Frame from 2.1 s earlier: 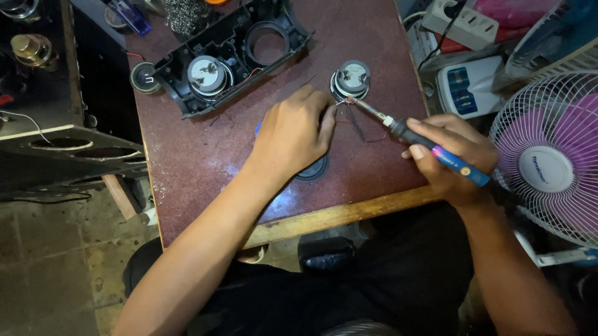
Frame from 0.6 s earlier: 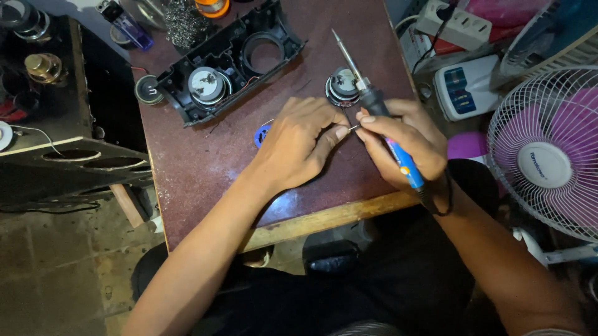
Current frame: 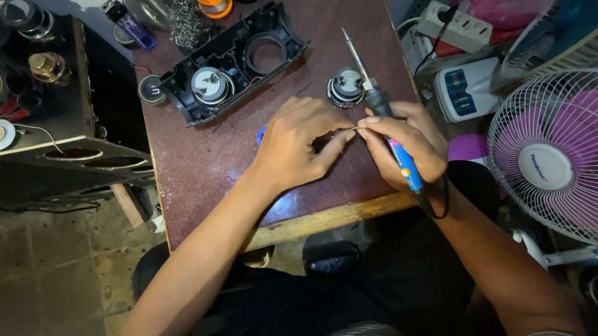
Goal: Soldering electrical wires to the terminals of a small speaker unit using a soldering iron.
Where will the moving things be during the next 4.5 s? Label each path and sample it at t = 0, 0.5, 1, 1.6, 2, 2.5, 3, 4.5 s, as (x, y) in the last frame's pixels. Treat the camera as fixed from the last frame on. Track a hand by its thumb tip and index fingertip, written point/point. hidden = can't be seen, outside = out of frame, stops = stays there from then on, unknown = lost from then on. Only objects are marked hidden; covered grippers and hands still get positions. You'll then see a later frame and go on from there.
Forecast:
blue-handled soldering iron: (385, 115) (416, 124) (430, 141) (417, 150) (411, 151) stops
thin silver solder wire: (354, 129) (335, 110) stops
left hand: (352, 133)/(352, 128) (328, 119)/(328, 113) (321, 115)/(328, 112) (327, 113)/(327, 108) stops
right hand: (364, 122)/(365, 117) (414, 136)/(408, 107) (434, 158)/(419, 123) (411, 154)/(409, 131) (404, 158)/(403, 134) stops

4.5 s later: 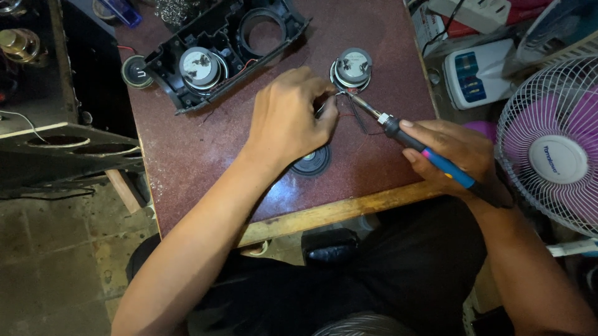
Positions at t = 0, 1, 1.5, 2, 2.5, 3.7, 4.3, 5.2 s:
blue-handled soldering iron: (414, 143) (422, 139) (420, 139) (419, 139) (418, 139) (422, 136) (421, 136) (446, 122)
right hand: (406, 149)/(405, 126) (414, 143)/(414, 118) (412, 142)/(412, 119) (413, 142)/(411, 119) (411, 143)/(407, 121) (414, 138)/(414, 116) (412, 139)/(411, 117) (442, 116)/(431, 103)

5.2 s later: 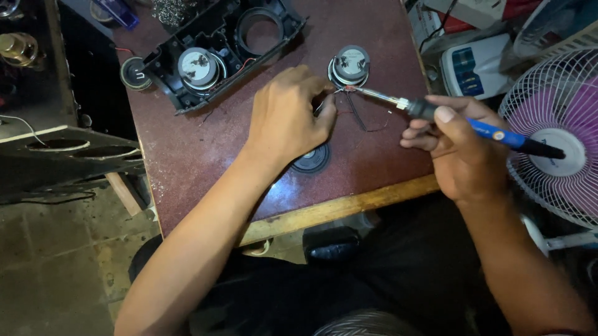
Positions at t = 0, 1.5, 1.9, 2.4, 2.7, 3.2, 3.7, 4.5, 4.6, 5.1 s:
blue-handled soldering iron: (445, 117) (429, 117) (432, 117) (428, 117) (428, 117) (429, 118) (428, 117) (427, 120) (427, 120) (441, 121)
right hand: (440, 111)/(429, 98) (415, 111)/(410, 101) (423, 110)/(415, 101) (417, 113)/(411, 101) (417, 113)/(411, 100) (416, 113)/(412, 99) (415, 114)/(411, 100) (411, 118)/(411, 99) (411, 119)/(412, 98) (428, 121)/(426, 99)

